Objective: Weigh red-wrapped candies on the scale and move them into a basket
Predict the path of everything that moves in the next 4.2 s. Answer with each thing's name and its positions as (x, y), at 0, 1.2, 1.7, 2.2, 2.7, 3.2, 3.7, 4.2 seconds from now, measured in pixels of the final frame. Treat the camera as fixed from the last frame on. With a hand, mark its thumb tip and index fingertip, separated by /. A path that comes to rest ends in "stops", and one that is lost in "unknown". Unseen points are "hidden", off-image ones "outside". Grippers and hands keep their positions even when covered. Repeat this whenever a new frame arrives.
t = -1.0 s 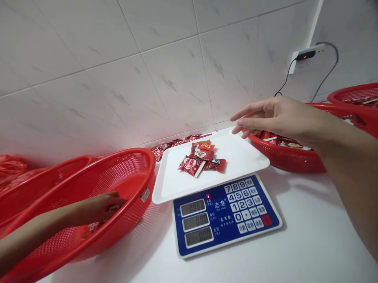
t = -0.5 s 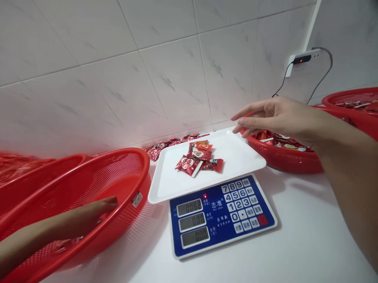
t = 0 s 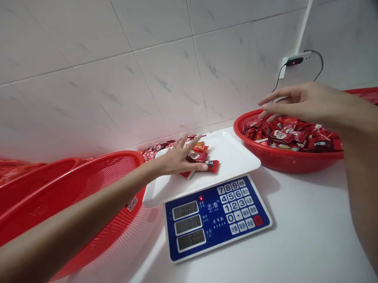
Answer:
small pile of red candies: (200, 158) (117, 182) (121, 191) stops
red and white candy packet: hidden hidden hidden (262, 129) (202, 138) (192, 133) (194, 141) (199, 152)
silver and yellow candy: hidden hidden hidden hidden (218, 151) (220, 146) (226, 140) (219, 134)
left hand: (204, 166)/(197, 142) (137, 164)/(125, 178) unknown
right hand: (258, 107)/(257, 109) (266, 151)/(258, 140) unknown

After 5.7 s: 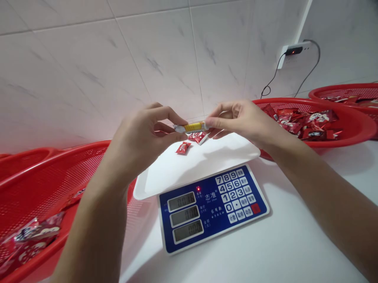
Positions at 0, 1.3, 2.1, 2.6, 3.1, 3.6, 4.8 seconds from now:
silver and yellow candy: (193, 127) (189, 153) stops
small maroon candy packet: hidden hidden hidden (265, 94) (200, 125) (183, 128) (193, 143)
maroon candy packet with gold lettering: hidden hidden hidden (263, 64) (199, 77) (221, 65) (209, 71)
red candy packet with cream label: hidden hidden hidden hidden (222, 119) (239, 103) (235, 108)
bunch of bright red candies: hidden hidden hidden (290, 63) (229, 96) (248, 83) (243, 82)
left hand: (188, 135)/(187, 131) (170, 122)/(170, 119) (174, 123)/(175, 126) (165, 113)/(166, 113) (199, 131)/(197, 125) (174, 128)/(180, 124) (169, 109)/(172, 105)

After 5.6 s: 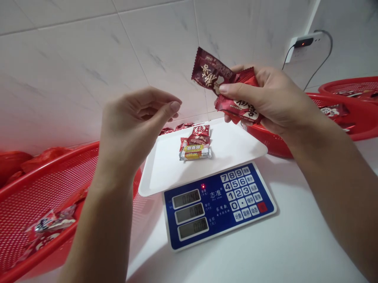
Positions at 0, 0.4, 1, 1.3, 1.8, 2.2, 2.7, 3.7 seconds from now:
maroon candy packet with gold lettering: (210, 72) (187, 115) (176, 156) (172, 155) stops
red candy packet with cream label: (239, 108) (224, 131) (234, 107) (231, 106) (221, 121) (222, 123) (194, 125) (200, 141)
bunch of bright red candies: (246, 79) (220, 109) (232, 116) (228, 116) (223, 96) (222, 98) (230, 106) (215, 110)
left hand: (178, 107)/(182, 103) (194, 111)/(191, 116) (185, 148)/(181, 148) (193, 133)/(189, 136) (217, 123)/(205, 123) (213, 125)/(207, 125) (191, 130)/(185, 129) (224, 125)/(203, 128)
right hand: (216, 89)/(221, 78) (199, 125)/(202, 119) (215, 88)/(222, 96) (215, 86)/(224, 96) (193, 86)/(208, 114) (188, 95)/(209, 115) (207, 103)/(222, 103) (200, 118)/(208, 111)

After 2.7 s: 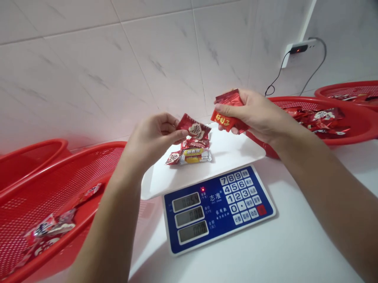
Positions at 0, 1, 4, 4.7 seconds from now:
red candy packet with cream label: (194, 129) (200, 145) (200, 145) (193, 138)
bunch of bright red candies: (229, 111) (214, 116) hidden hidden
left hand: (191, 134)/(185, 133) (223, 130)/(202, 132) (218, 268)/(226, 214) (207, 164)/(189, 139)
right hand: (206, 108)/(221, 108) (200, 123)/(207, 116) (281, 102)/(287, 91) (194, 139)/(188, 124)

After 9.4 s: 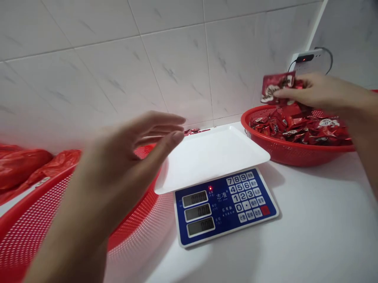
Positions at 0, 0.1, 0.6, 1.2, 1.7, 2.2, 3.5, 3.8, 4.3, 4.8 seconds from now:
dark red candy packet: (276, 87) (259, 81) (204, 130) (214, 142) stops
maroon candy packet with cream label: hidden hidden (219, 124) (227, 108) (212, 127) (195, 122) (192, 152) stops
shiny bright red candy packet: (297, 98) (277, 108) (236, 140) (245, 123) (240, 134) (243, 122) (205, 128) (209, 151) stops
maroon candy packet with cream label: hidden hidden hidden hidden hidden hidden (233, 137) (228, 121) (216, 129) (208, 128)
dark red candy packet: hidden hidden hidden hidden hidden hidden (237, 115) (244, 106) (231, 114) (234, 139)
left hand: (194, 131)/(192, 121) (206, 125)/(200, 114) (216, 128)/(213, 124) (209, 133)/(206, 136) (215, 137)/(211, 138) (193, 130)/(194, 127) (195, 139)/(198, 143) (186, 148)/(195, 153) (225, 138)/(215, 132) (207, 140)/(216, 124)
right hand: (270, 97)/(271, 103) (252, 93)/(248, 99) (204, 139)/(213, 141) (215, 116)/(223, 113) (206, 130)/(219, 129) (220, 108)/(230, 114) (216, 116)/(222, 120) (230, 117)/(227, 103) (208, 121)/(211, 111) (207, 132)/(220, 139)

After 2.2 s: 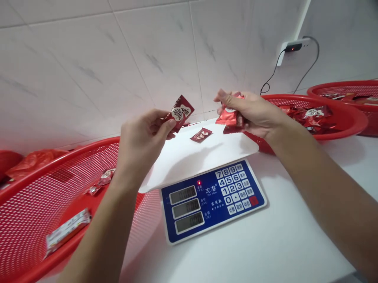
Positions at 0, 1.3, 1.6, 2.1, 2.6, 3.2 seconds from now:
maroon candy packet with cream label: (180, 113) (178, 146) stops
shiny bright red candy packet: (230, 112) (189, 119) (195, 144) stops
maroon candy packet with cream label: hidden (221, 128) (216, 112) (201, 120) (191, 119) (183, 122)
dark red candy packet: hidden (224, 104) (232, 95) (217, 103) (220, 130) (220, 126)
left hand: (177, 121)/(178, 119) (180, 132)/(183, 136) (172, 142)/(182, 147) (210, 129)/(200, 123) (191, 132)/(200, 114) (173, 120)/(172, 137)
right hand: (206, 97)/(217, 103) (202, 106)/(208, 110) (217, 107)/(215, 92) (191, 110)/(195, 100) (192, 123)/(206, 131) (200, 111)/(202, 119)

